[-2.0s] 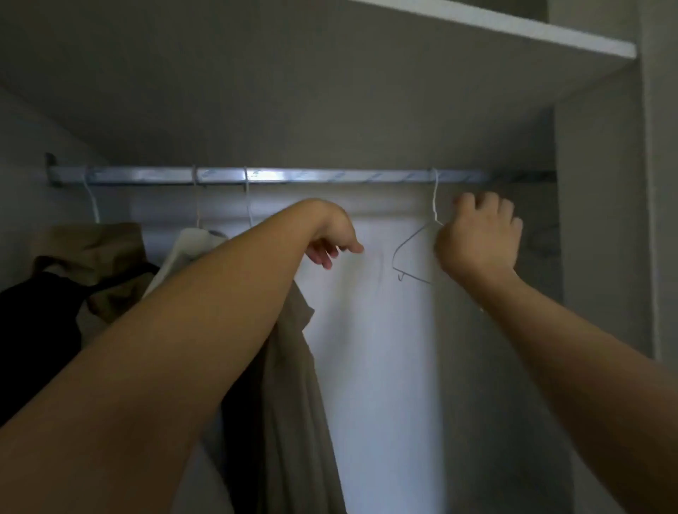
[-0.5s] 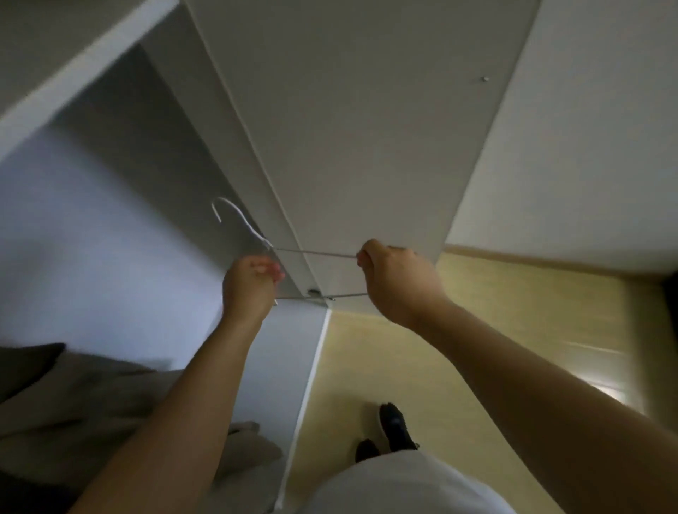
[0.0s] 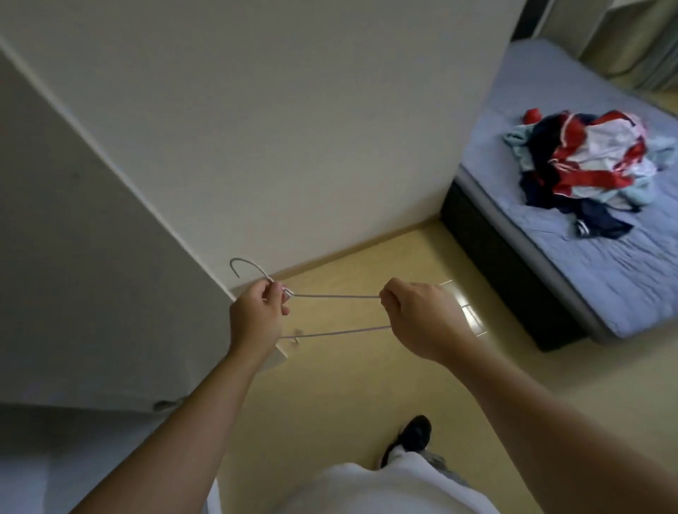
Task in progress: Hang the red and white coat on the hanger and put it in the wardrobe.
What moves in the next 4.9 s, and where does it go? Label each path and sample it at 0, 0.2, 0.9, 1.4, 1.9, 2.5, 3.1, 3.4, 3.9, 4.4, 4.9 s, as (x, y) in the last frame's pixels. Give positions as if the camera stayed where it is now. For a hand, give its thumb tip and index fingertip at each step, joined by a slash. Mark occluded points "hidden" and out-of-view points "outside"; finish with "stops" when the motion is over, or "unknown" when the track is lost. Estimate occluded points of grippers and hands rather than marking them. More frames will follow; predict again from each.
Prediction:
white wire hanger: (302, 301) (399, 246) (608, 147) (650, 142) (635, 164) (605, 163) (624, 136) (637, 110) outside outside outside
red and white coat: (602, 154) (602, 154) (602, 154) (602, 154) (602, 154) (593, 154) (603, 128) (617, 107) (631, 99) (664, 91) outside
left hand: (281, 280)/(291, 296) (380, 228)/(387, 243) (619, 130)/(610, 140) (663, 127)/(661, 127) (590, 139)/(589, 140) (558, 165)/(554, 165) (594, 125)/(590, 129) (628, 75)/(629, 80) outside outside outside
right hand: (390, 288)/(394, 297) (491, 248)/(493, 263) (616, 154)/(608, 160) (651, 148)/(646, 144) (638, 159)/(634, 168) (606, 162)/(601, 165) (624, 131)/(616, 141) (637, 105)/(627, 116) (676, 67)/outside outside outside

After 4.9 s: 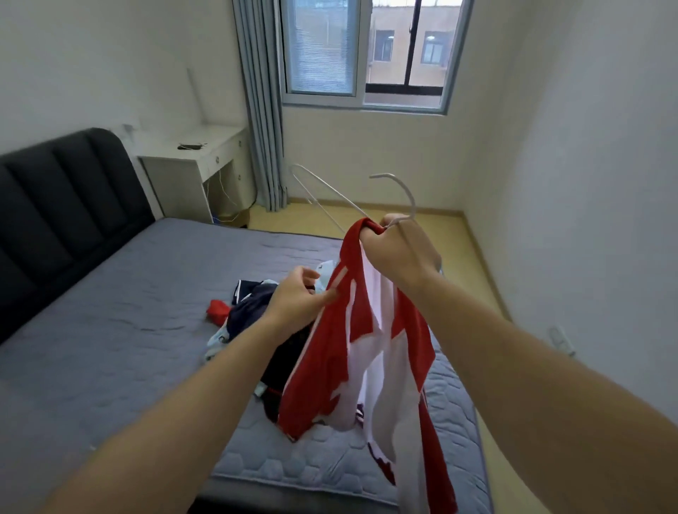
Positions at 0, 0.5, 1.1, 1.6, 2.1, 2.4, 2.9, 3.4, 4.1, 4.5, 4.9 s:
white wire hanger: (376, 225) (384, 237) (442, 270) (475, 313) (459, 318) (436, 327) (433, 313) (438, 291) (428, 285) (416, 268) (407, 260)
red and white coat: (371, 355) (374, 332) (365, 357) (385, 370) (373, 379) (369, 373) (386, 352) (400, 358) (391, 345) (383, 337) (399, 338)
left hand: (341, 289)/(320, 281) (340, 300)/(345, 300) (343, 274)/(335, 277) (386, 264)/(385, 282) (365, 284)/(370, 290) (359, 272)/(361, 271) (403, 287)/(422, 273) (411, 287)/(418, 274) (441, 277)/(415, 278) (432, 258)/(407, 258) (416, 249)/(383, 252)
right hand: (375, 229)/(381, 244) (380, 240)/(386, 256) (412, 267)/(437, 286) (436, 315)/(457, 329) (459, 302)/(454, 333) (439, 317)/(442, 350) (428, 308)/(447, 287) (430, 294)/(438, 291) (420, 315)/(419, 293) (421, 341)/(417, 337) (487, 295)/(499, 302)

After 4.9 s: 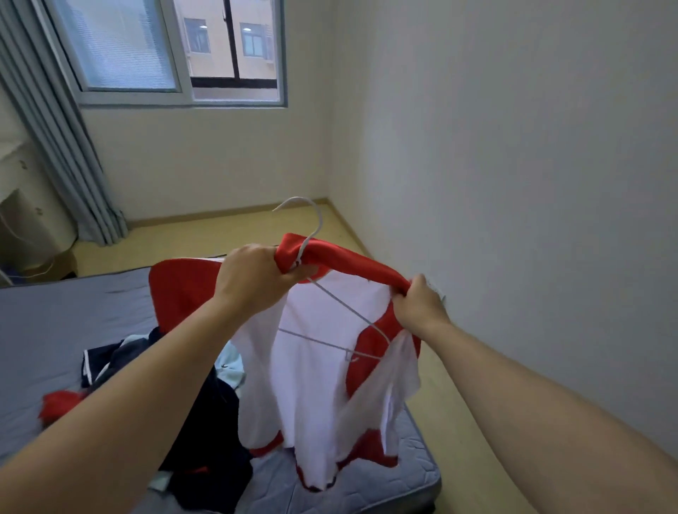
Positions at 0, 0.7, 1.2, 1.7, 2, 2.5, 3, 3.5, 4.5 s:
white wire hanger: (309, 280) (364, 279) (531, 301) outside outside hidden hidden hidden hidden
red and white coat: (318, 355) (363, 354) (529, 376) outside outside hidden hidden hidden hidden
left hand: (316, 266)/(279, 279) (372, 267)/(341, 289) (544, 301)/(511, 300) outside outside unknown
right hand: (393, 288)/(404, 291) (406, 290)/(390, 278) (575, 337)/(562, 335) outside outside unknown

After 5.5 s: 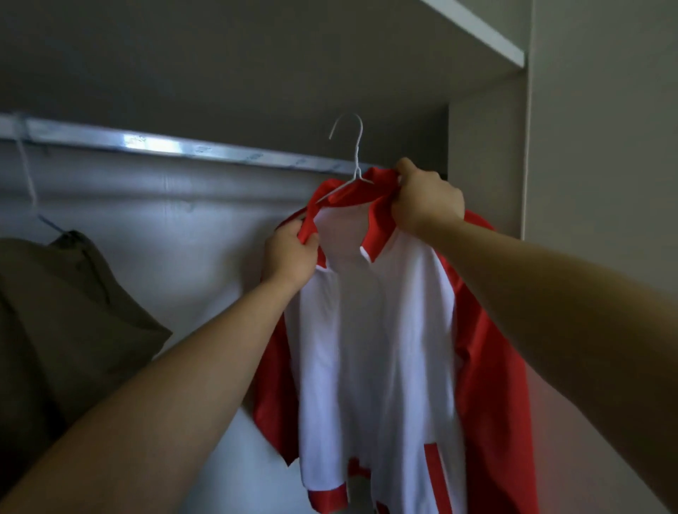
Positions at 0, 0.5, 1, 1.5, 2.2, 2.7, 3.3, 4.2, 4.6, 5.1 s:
white wire hanger: (357, 180) (337, 218) (331, 220) (331, 220) hidden hidden hidden hidden hidden hidden
red and white coat: (381, 344) (382, 369) (345, 381) (342, 370) (343, 331) (355, 387) (361, 424) (331, 398) (318, 405) (319, 416)
left hand: (311, 235)/(317, 230) (316, 250)/(320, 252) (310, 269)/(302, 251) (306, 310)/(309, 304) (295, 447)/(294, 442) outside outside outside outside outside
right hand: (402, 192)/(398, 175) (378, 231)/(373, 207) (344, 228)/(352, 230) (351, 262)/(337, 230) (345, 446)/(338, 441) outside outside outside outside outside

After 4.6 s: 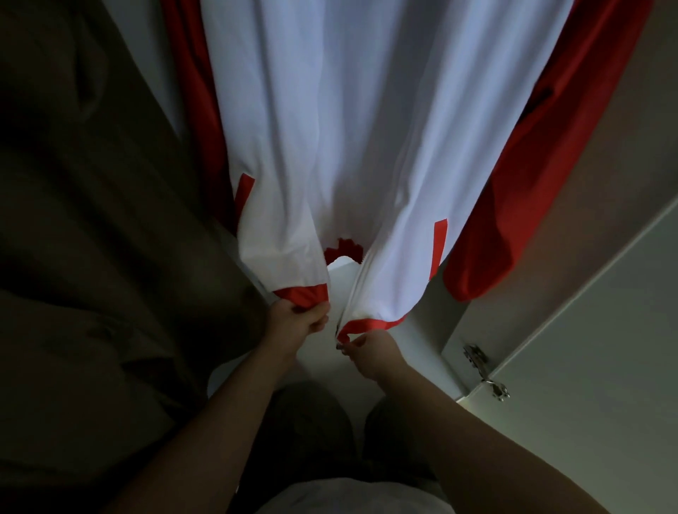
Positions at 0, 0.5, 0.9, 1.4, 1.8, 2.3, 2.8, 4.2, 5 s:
red and white coat: (371, 148) (370, 163) (375, 166) (373, 167) (376, 170) stops
left hand: (327, 307)/(321, 302) (313, 309)/(304, 310) (317, 307)/(306, 311) (317, 303)/(303, 311) (319, 304)/(306, 309) (318, 299)/(306, 301) (319, 300)/(304, 299) (321, 299)/(301, 305) (319, 299)/(301, 304)
right hand: (344, 344)/(343, 351) (335, 352)/(329, 352) (338, 347)/(334, 351) (336, 342)/(340, 357) (334, 345)/(337, 355) (315, 322)/(316, 327) (314, 310)/(318, 317) (315, 316)/(318, 321) (316, 311)/(318, 312)

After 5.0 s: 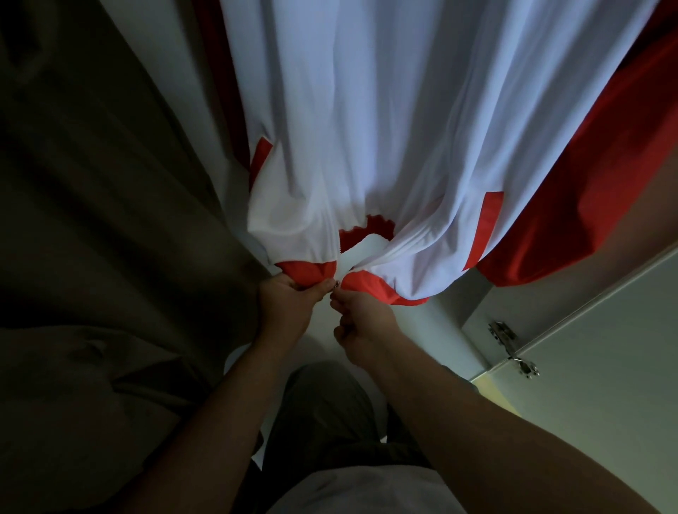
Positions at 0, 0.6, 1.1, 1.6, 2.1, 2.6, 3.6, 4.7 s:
red and white coat: (397, 132) (400, 134) (406, 129) (405, 106) (444, 72) (468, 10) outside outside
left hand: (335, 282)/(315, 288) (329, 290)/(319, 294) (329, 300)/(325, 298) (343, 275)/(307, 264) (361, 259)/(351, 266) (386, 198)/(369, 199) (424, 24)/(403, 40) outside
right hand: (332, 295)/(334, 295) (333, 297)/(336, 297) (329, 309)/(331, 310) (350, 249)/(351, 251) (369, 199)/(372, 203) (401, 111)/(405, 113) outside unknown

